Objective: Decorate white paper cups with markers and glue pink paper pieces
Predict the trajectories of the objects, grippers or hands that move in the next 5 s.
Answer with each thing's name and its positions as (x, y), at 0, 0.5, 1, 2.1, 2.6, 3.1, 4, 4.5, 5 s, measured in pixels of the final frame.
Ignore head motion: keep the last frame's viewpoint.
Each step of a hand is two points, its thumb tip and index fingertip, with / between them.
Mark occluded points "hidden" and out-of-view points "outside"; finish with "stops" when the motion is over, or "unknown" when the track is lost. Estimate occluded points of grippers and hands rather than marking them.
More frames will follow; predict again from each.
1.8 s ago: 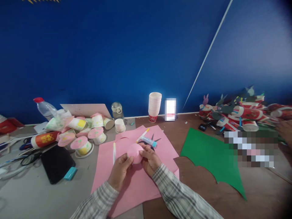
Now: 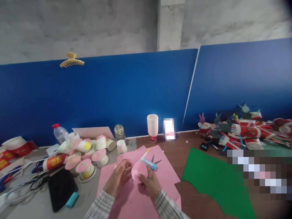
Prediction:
pink paper circle: (136, 172) (133, 171) (130, 172) (134, 180) (134, 187) stops
blue and white glue stick: (150, 164) (150, 164) (149, 164) (148, 165) (144, 164) (136, 171) stops
left hand: (124, 164)/(129, 162) (130, 167)/(132, 163) (123, 167)/(128, 161) (125, 166)/(131, 170) (130, 171)/(137, 170) unknown

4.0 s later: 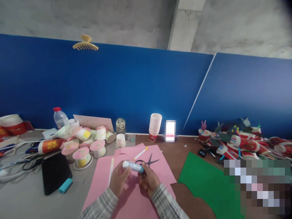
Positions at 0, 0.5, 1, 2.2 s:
left hand: (132, 167)/(130, 164) (131, 165)/(130, 166) (131, 165)/(130, 165) (130, 165)/(128, 169)
right hand: (144, 161)/(140, 173) (145, 160)/(139, 173) (144, 161)/(140, 168) (140, 165)/(136, 180)

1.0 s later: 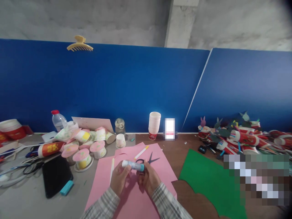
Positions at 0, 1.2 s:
right hand: (144, 160)/(140, 167) (140, 165)/(137, 179)

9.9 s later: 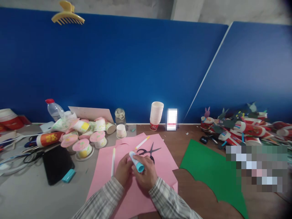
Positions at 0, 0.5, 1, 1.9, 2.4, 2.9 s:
blue and white glue stick: (137, 162) (136, 164) (136, 163) (133, 163) (141, 156) (137, 158)
left hand: (136, 158)/(135, 157) (135, 157)/(134, 153) (134, 156)/(132, 157) (134, 158)/(132, 157) (131, 159)/(131, 150) (131, 158)/(131, 150)
right hand: (134, 166)/(131, 156) (132, 168)/(130, 159) (133, 167)/(130, 158) (131, 166)/(129, 157) (136, 159)/(135, 151) (135, 158)/(134, 151)

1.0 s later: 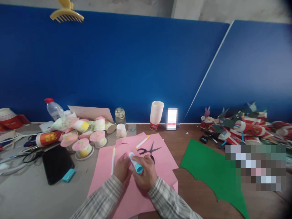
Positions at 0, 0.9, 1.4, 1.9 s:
blue and white glue stick: (136, 163) (133, 163) (141, 156) (137, 158)
left hand: (134, 156)/(132, 157) (134, 157)/(132, 157) (131, 158)/(131, 149) (131, 158)/(131, 149)
right hand: (133, 167)/(130, 157) (131, 165)/(129, 157) (135, 158)/(135, 151) (135, 158)/(134, 151)

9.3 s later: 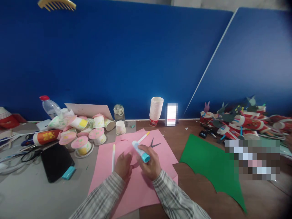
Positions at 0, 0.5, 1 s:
blue and white glue stick: (141, 152) (136, 156) (140, 154)
right hand: (138, 156)/(137, 147) (134, 158)/(131, 152) (138, 155)/(135, 148)

